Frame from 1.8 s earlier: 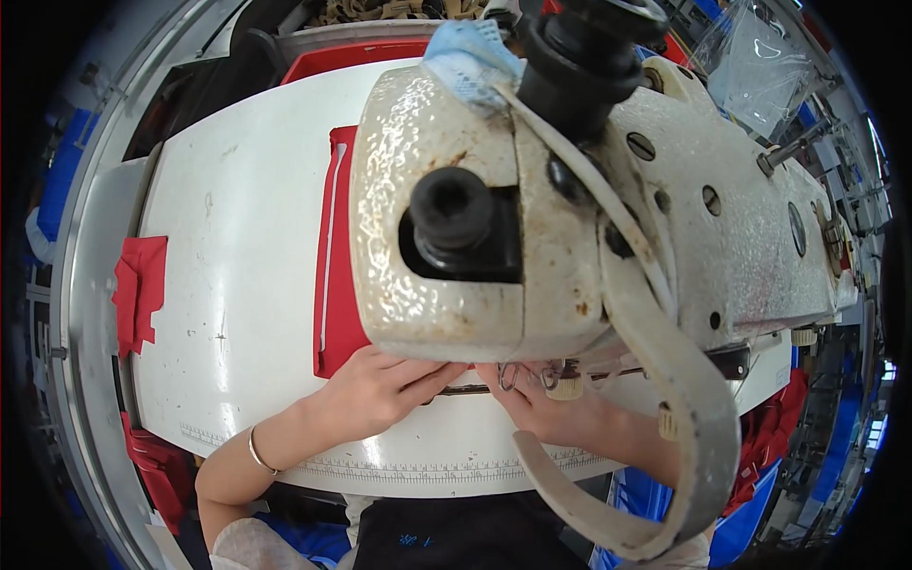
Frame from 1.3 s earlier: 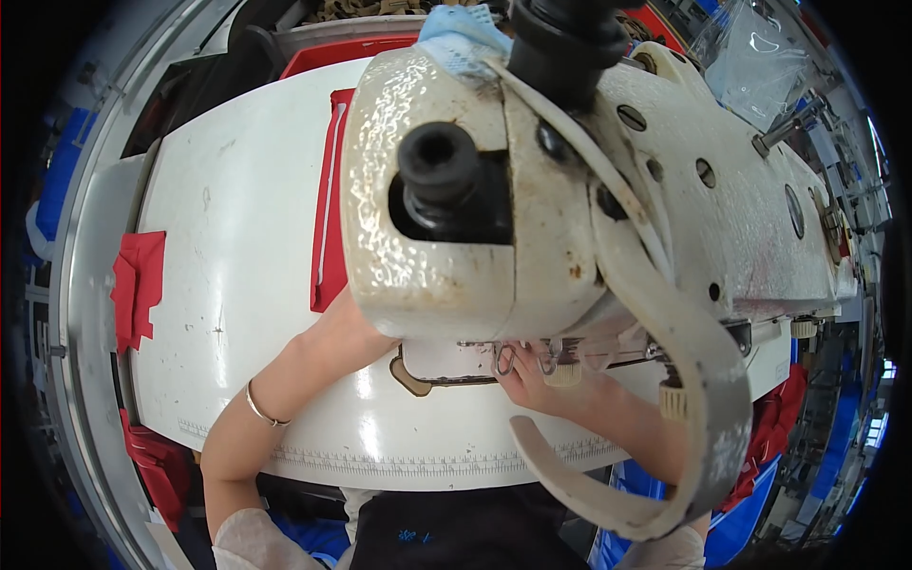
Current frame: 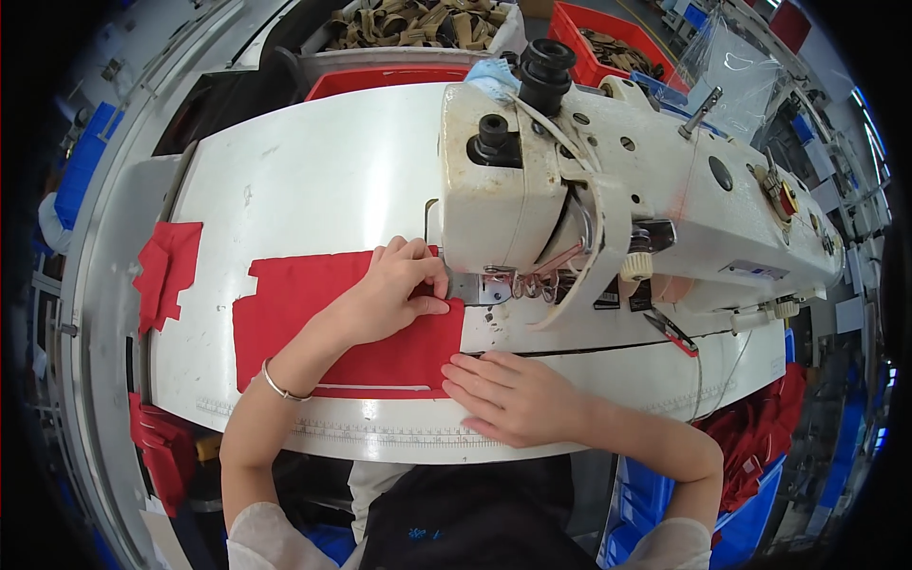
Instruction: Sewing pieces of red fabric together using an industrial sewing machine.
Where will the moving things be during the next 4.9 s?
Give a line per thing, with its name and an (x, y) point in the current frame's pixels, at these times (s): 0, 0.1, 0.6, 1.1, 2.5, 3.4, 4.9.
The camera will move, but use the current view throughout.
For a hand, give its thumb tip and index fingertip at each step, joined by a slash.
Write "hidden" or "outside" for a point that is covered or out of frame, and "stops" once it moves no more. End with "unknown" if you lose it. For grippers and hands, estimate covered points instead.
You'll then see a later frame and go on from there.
red fabric pouch with white trim: (335, 316) (343, 314) (347, 328) (347, 327) (355, 306) (375, 302) (356, 322)
left hand: (440, 305)/(440, 288) (444, 311)/(446, 295) (463, 320)/(461, 305) (464, 322)/(461, 302) (449, 326)/(459, 312) (458, 376)/(457, 356) (459, 363)/(474, 330)
right hand: (473, 419)/(455, 378) (492, 387)/(467, 361) (502, 383)/(487, 354) (500, 373)/(484, 353) (503, 360)/(473, 336) (494, 368)/(479, 355) (521, 418)/(516, 399)

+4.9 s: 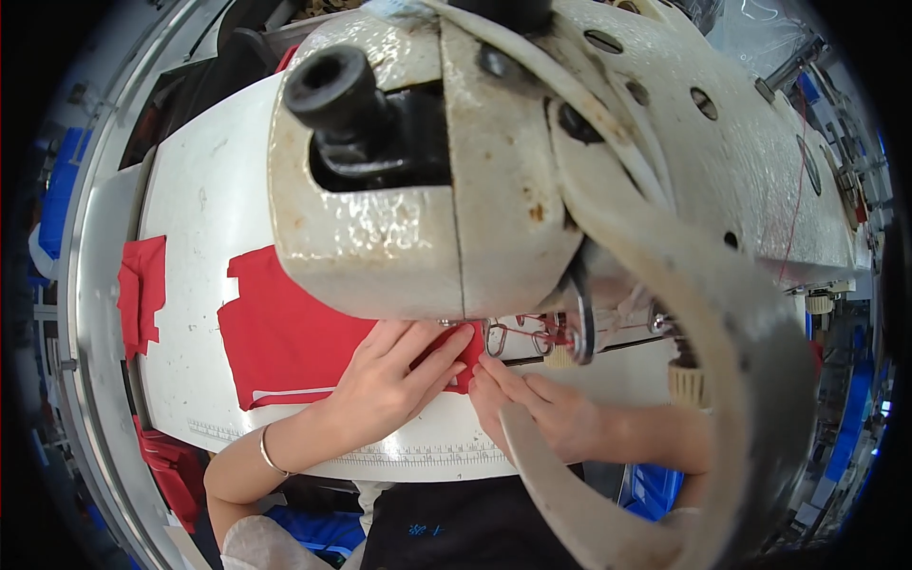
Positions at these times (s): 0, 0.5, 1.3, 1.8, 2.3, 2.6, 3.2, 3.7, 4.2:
red fabric pouch with white trim: (325, 335) (266, 300) (264, 297) (263, 296) (276, 281) (275, 272) (281, 264) (313, 246) (324, 304)
left hand: (447, 372)/(461, 335) (436, 320)/(448, 292) (409, 354)/(441, 329) (404, 331)/(430, 310) (414, 306)/(424, 294) (409, 302)/(420, 292) (403, 304)/(436, 284) (369, 332)/(381, 291) (351, 385)/(341, 370)
right hand: (523, 425)/(515, 406) (493, 332)/(460, 321) (496, 347)/(490, 334) (507, 332)/(501, 319) (519, 338)/(511, 324) (529, 348)/(518, 320) (526, 332)/(521, 322) (516, 377)/(502, 365) (458, 442)/(424, 424)

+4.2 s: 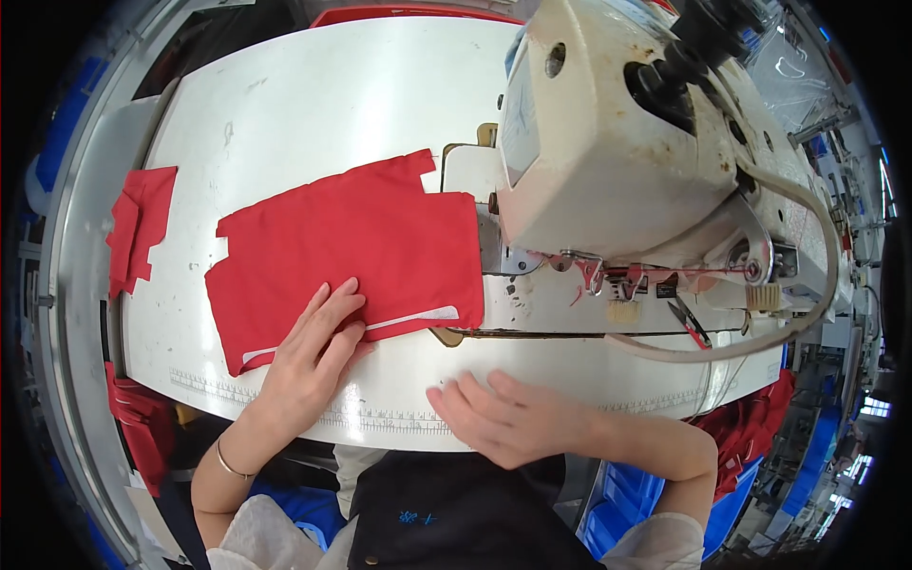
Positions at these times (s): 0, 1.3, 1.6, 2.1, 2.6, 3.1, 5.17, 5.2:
red fabric pouch with white trim: (349, 256) (318, 292) (319, 292) (312, 290) (280, 459) (344, 443) (344, 368) (355, 368)
left hand: (365, 344)/(358, 326) (306, 384)/(308, 373) (297, 387)/(306, 370) (313, 366)/(302, 358) (322, 436)/(345, 379) (311, 484)/(317, 414) (438, 341)/(445, 336) (447, 335)/(452, 330)
right hand: (471, 410)/(442, 388) (369, 389)/(364, 363) (370, 391)/(363, 365) (353, 359)/(343, 337) (405, 475)/(415, 431) (473, 433)/(473, 402) (445, 420)/(430, 400) (458, 417)/(441, 395)

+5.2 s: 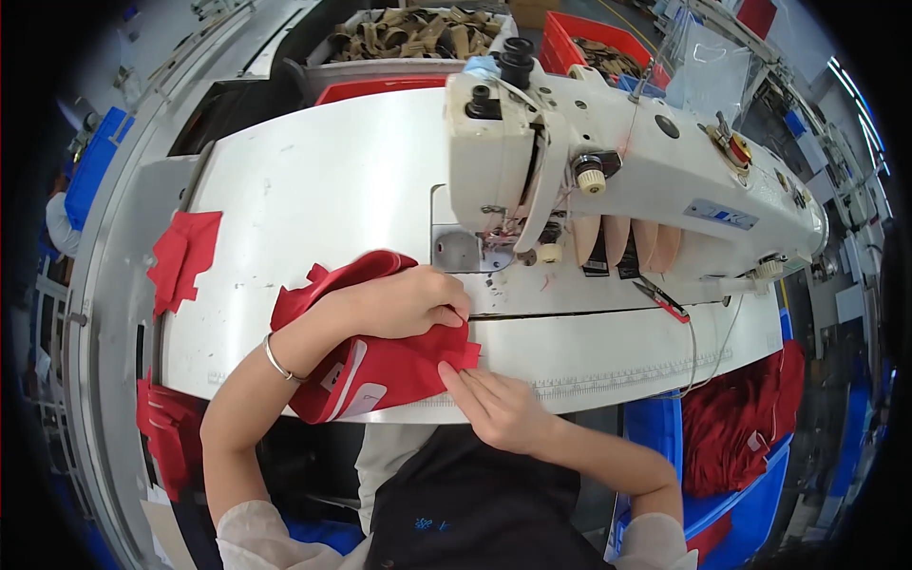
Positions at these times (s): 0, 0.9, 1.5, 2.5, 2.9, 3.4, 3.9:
red fabric pouch with white trim: (378, 349) (416, 299) (413, 291) (375, 218) (376, 210) (390, 223) (390, 318)
left hand: (450, 322)/(454, 319) (491, 249)/(501, 227) (478, 249)/(492, 227) (455, 279)/(466, 265) (439, 286)/(461, 264) (327, 257)/(343, 242) (349, 339)/(361, 293)
right hand: (464, 395)/(446, 367) (516, 341)/(487, 318) (501, 344)/(477, 313) (511, 314)/(507, 288) (517, 309)/(520, 300) (514, 320)/(505, 294) (416, 375)/(466, 267)

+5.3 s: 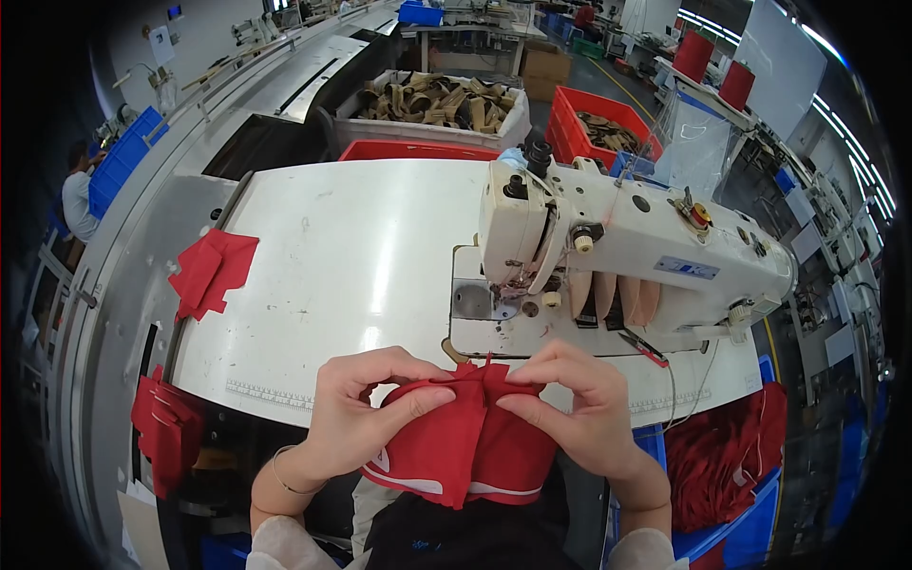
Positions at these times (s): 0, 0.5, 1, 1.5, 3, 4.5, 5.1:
red fabric pouch with white trim: (463, 435) (449, 437) (376, 374) (395, 395) (365, 311) (354, 284) (422, 403)
left hand: (443, 399)/(444, 380) (426, 400)/(431, 388) (453, 345)/(456, 344) (477, 325)/(485, 308) (461, 357)/(481, 335) (335, 259)/(345, 239) (335, 348)/(339, 333)
right hand: (506, 406)/(506, 377) (501, 419)/(500, 400) (463, 408)/(450, 382) (503, 396)/(488, 370) (504, 376)/(496, 350) (490, 378)/(483, 354) (494, 443)/(509, 407)

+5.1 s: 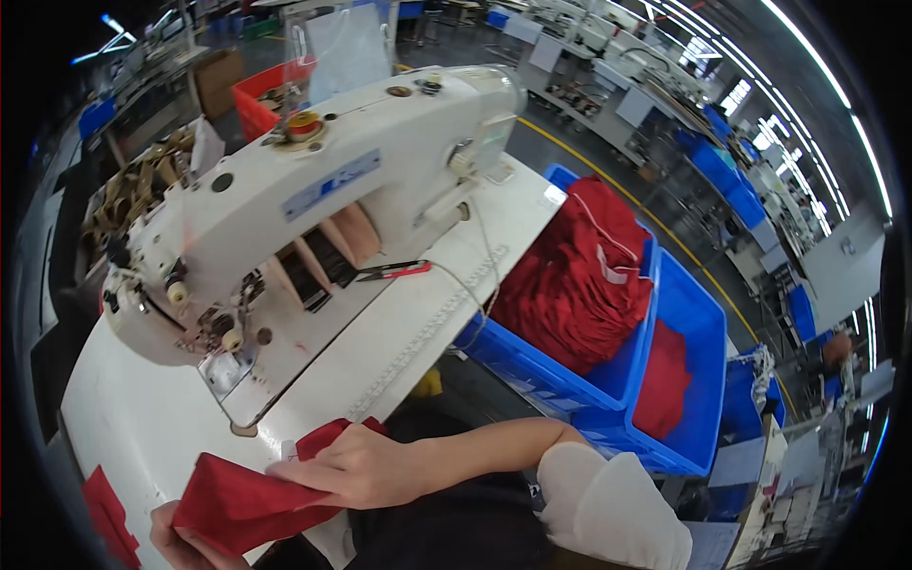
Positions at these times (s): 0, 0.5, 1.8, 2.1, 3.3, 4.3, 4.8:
red fabric pouch with white trim: (256, 496) (611, 271) hidden hidden hidden hidden hidden
red fabric panel with white brand label: hidden hidden (176, 530) (241, 505) (228, 487) stops
red fabric panel with white stripe: hidden hidden hidden hidden hidden (253, 567) (234, 506)
left hand: (170, 517)/(165, 501) (267, 470)/(258, 451) (186, 525)/(176, 494) (265, 480)/(233, 452) unknown
right hand: (323, 486)/(290, 458) (587, 313)/(597, 295) (308, 449)/(272, 441) (328, 518)/(275, 484) (330, 460)/(298, 446) (257, 490)/(270, 485) (240, 449)/(245, 437)

